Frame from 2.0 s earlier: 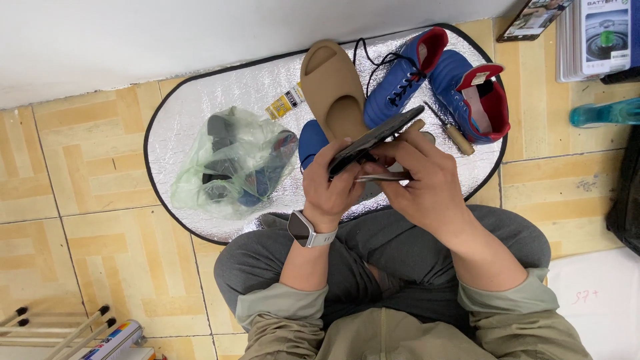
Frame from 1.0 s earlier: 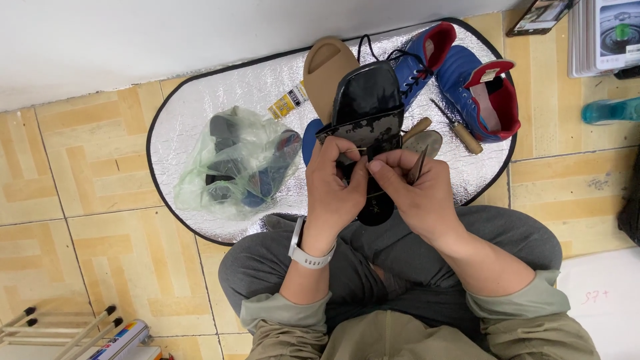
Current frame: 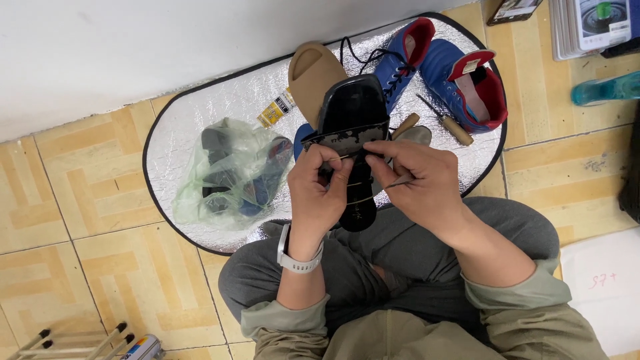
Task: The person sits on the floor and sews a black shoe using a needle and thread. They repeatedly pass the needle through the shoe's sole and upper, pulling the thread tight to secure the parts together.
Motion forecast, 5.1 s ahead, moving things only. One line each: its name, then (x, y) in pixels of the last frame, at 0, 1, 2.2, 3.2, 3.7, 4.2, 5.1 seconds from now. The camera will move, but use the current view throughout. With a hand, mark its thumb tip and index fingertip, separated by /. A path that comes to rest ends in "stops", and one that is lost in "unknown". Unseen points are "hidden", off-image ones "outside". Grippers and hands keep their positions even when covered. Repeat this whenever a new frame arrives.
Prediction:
black sandal: (353, 148) (369, 148) (355, 140) (364, 135) (377, 138) (350, 121) (307, 133)
metal tweezers: (400, 182) (380, 185) (382, 177) (389, 157) (425, 131) outside hidden
left hand: (344, 159)/(341, 169) (354, 160)/(357, 173) (349, 149)/(342, 177) (360, 145)/(351, 176) (384, 154)/(368, 171) (350, 146)/(338, 156) (312, 148)/(304, 166)
right hand: (373, 154)/(369, 143) (373, 155)/(374, 161) (360, 158)/(370, 150) (371, 151)/(368, 164) (378, 150)/(379, 153) (554, 195)/(554, 191) unknown

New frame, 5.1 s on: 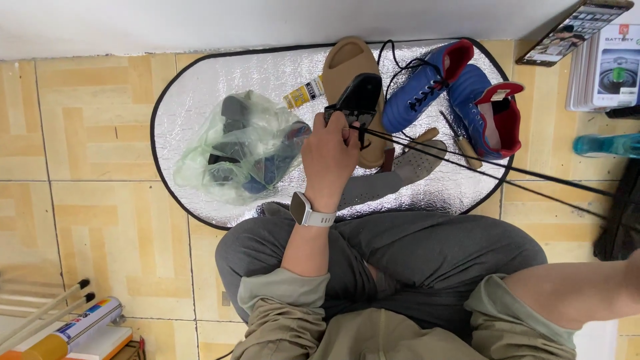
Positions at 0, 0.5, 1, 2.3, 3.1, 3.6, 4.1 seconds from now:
black sandal: (355, 108) (348, 99) (319, 108) (372, 132) (373, 135) stops
metal tweezers: hidden hidden hidden (385, 158) (398, 130) (383, 151) (379, 158)
long black thread: hidden hidden (473, 161) hidden (418, 116) (410, 121) (412, 121)
left hand: (356, 124)/(343, 140) (350, 120)/(340, 138) (321, 128)/(315, 148) (365, 144)/(354, 159) (367, 160)/(370, 143) (351, 155)/(360, 143) (363, 147)/(358, 149)

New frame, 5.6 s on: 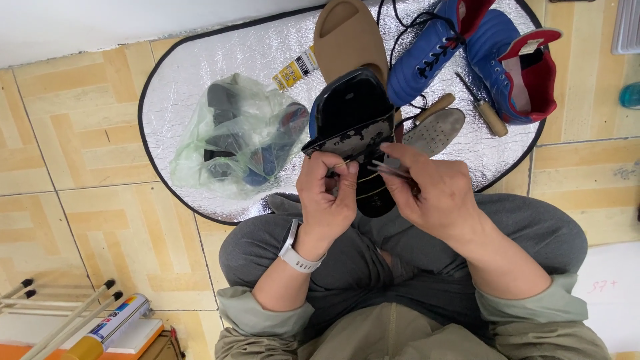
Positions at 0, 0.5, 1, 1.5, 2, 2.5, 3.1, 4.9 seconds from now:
black sandal: (358, 140) (372, 150) (372, 158) (358, 156) (364, 154) (376, 149) (380, 137) (255, 119)
metal tweezers: (392, 170) (383, 187) (386, 198) (390, 184) (385, 172) (380, 172) (441, 149) hidden
long black thread: (415, 108) (423, 106) (424, 110) (423, 117) (423, 115) (429, 110) (409, 153) hidden
left hand: (351, 161)/(347, 174) (361, 170)/(360, 179) (360, 167)/(353, 186) (345, 153)/(334, 179) (354, 153)/(342, 178) (369, 157)/(350, 181) (367, 164)/(363, 167) (247, 123)/(255, 136)
right hand: (386, 164)/(386, 145) (383, 171)/(378, 164) (385, 179)/(380, 177) (393, 183)/(386, 180) (394, 178)/(402, 166) (390, 176)/(393, 165) (448, 156)/(456, 147) unknown

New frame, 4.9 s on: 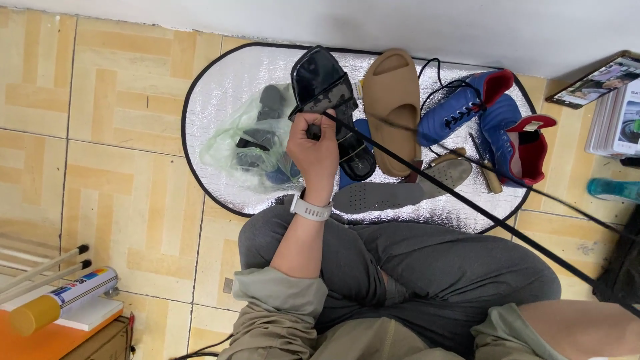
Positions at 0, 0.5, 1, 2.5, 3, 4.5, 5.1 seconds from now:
black sandal: (331, 110) (322, 98) (343, 110) (421, 145) (415, 137) (427, 168) (435, 171)
metal tweezers: hidden hidden hidden (441, 159) (448, 197) (443, 191) (443, 177)
long black thread: hidden hidden (424, 185) (427, 214) (421, 199) hidden hidden
left hand: (323, 111)/(326, 124) (327, 117)/(324, 120) (342, 131)/(342, 132) (408, 157)/(413, 153) (404, 155)/(413, 149) (413, 173)/(417, 174) (417, 170)/(417, 177)

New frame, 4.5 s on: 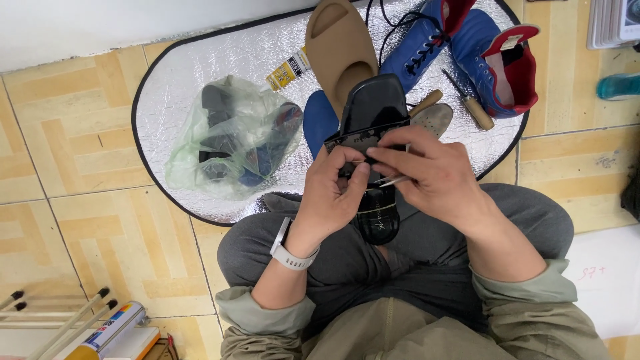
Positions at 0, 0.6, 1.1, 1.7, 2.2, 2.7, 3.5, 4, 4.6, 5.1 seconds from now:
black sandal: (372, 155) (385, 153) (379, 151) (355, 139) (348, 131) (349, 137) (370, 141) (380, 145) (377, 139) (371, 145)
metal tweezers: (393, 180) (394, 158) (409, 161) (616, 16) outside outside (392, 139) (388, 148) (392, 149) (389, 160)
long black thread: hidden hidden hidden (422, 154) (427, 144) (428, 151) (412, 202) (411, 199) (413, 198) (428, 130)
left hand: (359, 164)/(367, 161) (364, 158)/(369, 163) (359, 159)/(364, 161) (345, 148)/(344, 146) (337, 143)/(336, 139) (338, 148)/(338, 144) (353, 147)/(356, 151) (367, 150)/(369, 153) (363, 147)/(366, 143) (352, 144)/(347, 145)
right hand: (376, 158)/(373, 153) (408, 147)/(400, 154) (398, 151)/(393, 150) outside outside outside (403, 131)/(391, 125) (392, 136)/(384, 142) (389, 144)/(392, 149) (382, 156)/(387, 157)

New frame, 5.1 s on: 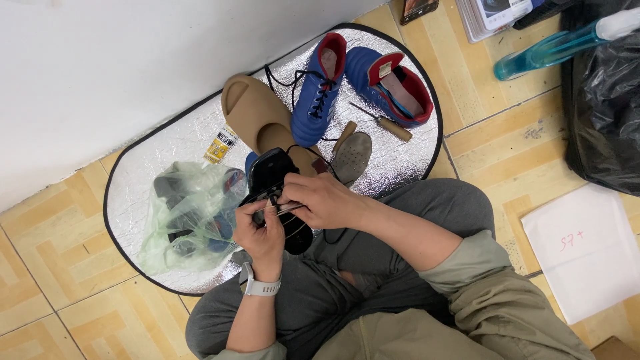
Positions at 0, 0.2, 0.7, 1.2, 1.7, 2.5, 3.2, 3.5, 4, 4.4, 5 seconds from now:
black sandal: (277, 197) (274, 195) (276, 191) (290, 189) (306, 207) (229, 189) (154, 211) (130, 214) (222, 210) (268, 197) (274, 184)
metal tweezers: (292, 207) (290, 201) (298, 192) (304, 191) (311, 190) (446, 182) hidden hidden hidden hidden hidden
long black thread: (328, 168) (327, 167) (328, 168) (326, 231) (304, 189) (366, 183) (351, 175) (317, 151) (437, 182) (442, 176) (443, 177)
left hand: (265, 200)/(262, 202) (265, 200)/(265, 201) (275, 196)/(272, 199) (279, 193)/(287, 195) (301, 198)/(304, 196) (226, 199)/(226, 189) (158, 228)/(152, 215) (141, 233)/(132, 219) (227, 210)/(232, 207) (273, 206)/(275, 198) (271, 199)/(281, 194)
right hand: (284, 205)/(290, 205) (276, 208)/(279, 195) (280, 198)/(283, 198) (281, 199)/(284, 196) (285, 194)/(275, 180) (456, 209)/(437, 166) (493, 166)/(510, 127) (483, 90)/(473, 121) (276, 228)/(270, 193) (280, 212)/(280, 216) (287, 210)/(290, 222)

